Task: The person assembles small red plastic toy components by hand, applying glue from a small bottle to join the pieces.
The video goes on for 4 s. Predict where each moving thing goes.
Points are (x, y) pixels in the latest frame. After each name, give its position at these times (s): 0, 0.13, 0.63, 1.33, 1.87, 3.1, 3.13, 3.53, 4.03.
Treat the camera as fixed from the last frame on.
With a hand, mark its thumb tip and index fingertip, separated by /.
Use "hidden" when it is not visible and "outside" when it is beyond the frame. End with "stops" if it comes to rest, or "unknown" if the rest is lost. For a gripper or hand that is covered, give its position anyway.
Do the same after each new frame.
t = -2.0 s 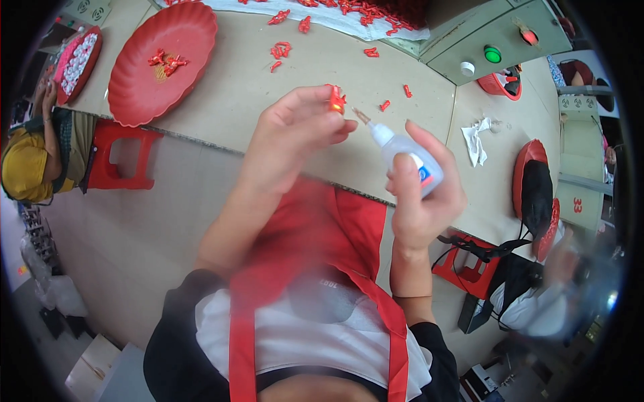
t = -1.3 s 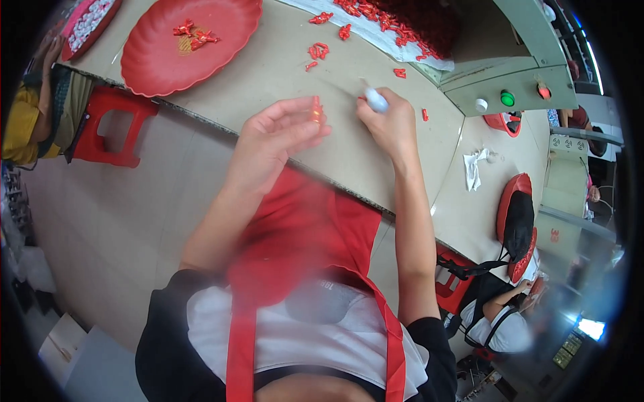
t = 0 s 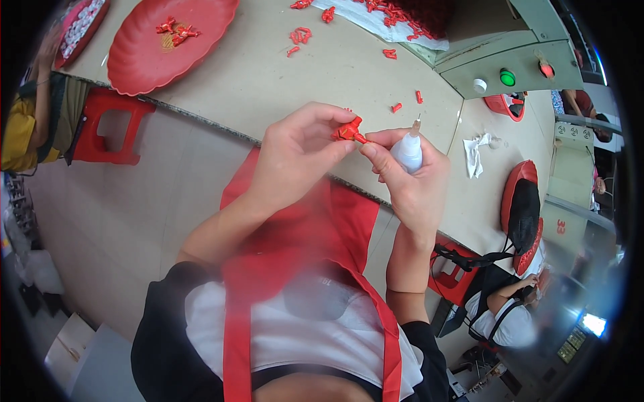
red plastic toy torso: (347, 131) (346, 131) (348, 133) (349, 136) (347, 147) (344, 144) (344, 144) (319, 123) (337, 112)
small translucent glue bottle: (408, 152) (403, 156) (405, 157) (408, 149) (406, 152) (396, 153) (396, 153) (429, 152) (460, 158)
small red plastic toy arm: (361, 139) (360, 139) (362, 138) (363, 143) (361, 155) (356, 155) (356, 154) (333, 115) (352, 109)
crumpled white tissue: (474, 154) (474, 154) (474, 154) (474, 154) (474, 154) (474, 154) (474, 154) (474, 154) (432, 141)
left hand: (346, 144)/(348, 118) (344, 143)/(347, 118) (348, 143)/(351, 122) (351, 148)/(353, 125) (348, 158)/(353, 132) (348, 158)/(350, 134) (346, 158)/(350, 133) (308, 125)/(321, 113) (318, 96)/(340, 104)
right hand: (368, 148)/(372, 144) (367, 148)/(373, 144) (370, 146)/(376, 140) (369, 147)/(377, 145) (361, 164)/(375, 155) (352, 167)/(366, 157) (352, 167)/(366, 157) (401, 142)/(408, 139) (442, 141)/(439, 143)

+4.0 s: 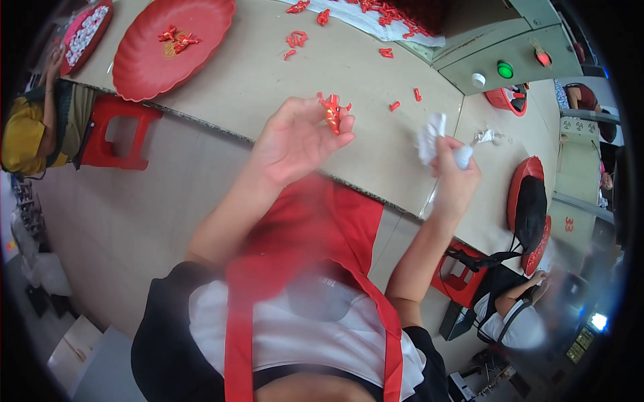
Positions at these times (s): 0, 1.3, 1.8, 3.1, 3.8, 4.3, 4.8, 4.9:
red plastic toy torso: (332, 113) (372, 130) hidden (404, 107) (426, 136) (429, 143) stops
small translucent glue bottle: (461, 156) (445, 177) (428, 152) (420, 165) (442, 181) (453, 199) (482, 201) (475, 200)
small red plastic toy arm: (346, 109) (383, 141) hidden hidden (436, 147) (440, 157) stops
crumpled white tissue: (431, 139) (399, 140) (397, 120) (422, 111) (444, 127) (450, 142) (445, 132) (445, 132)
left hand: (313, 97)/(335, 105) (372, 145)/(378, 123) (378, 141)/(387, 123) (398, 108)/(407, 111) (425, 150)/(423, 125) (432, 165)/(427, 128) (429, 165)/(432, 131) (428, 167)/(434, 134)
right hand: (442, 139)/(439, 142) (410, 158)/(414, 147) (396, 143)/(396, 138) (410, 139)/(421, 133) (427, 155)/(439, 142) (430, 167)/(441, 162) (454, 176)/(463, 163) (447, 176)/(455, 164)

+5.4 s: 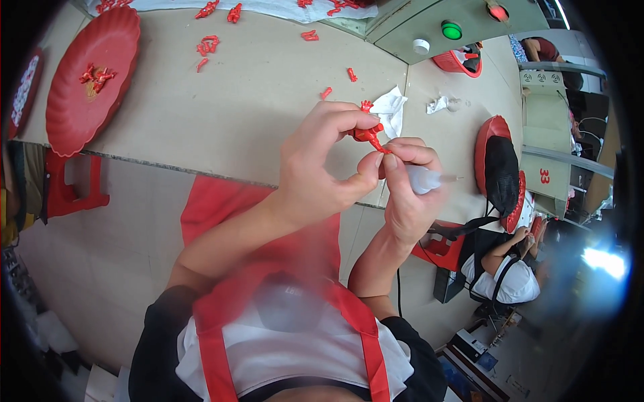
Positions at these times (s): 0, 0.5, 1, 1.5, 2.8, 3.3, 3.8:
small translucent glue bottle: (422, 179) (419, 172) (417, 166) (418, 155) (406, 154) (407, 156) hidden
small red plastic toy arm: (380, 148) (378, 145) (375, 139) (376, 136) (367, 140) (368, 140) hidden
left hand: (364, 156)/(369, 120) (367, 152)/(369, 119) (367, 147)/(365, 119) (353, 137)/(355, 108) (348, 142)/(356, 134) unknown
right hand: (387, 156)/(394, 150) (385, 153)/(391, 149) (383, 148)/(389, 139) (386, 142)/(387, 133) (375, 145)/(375, 140) (376, 147)/(377, 143) unknown

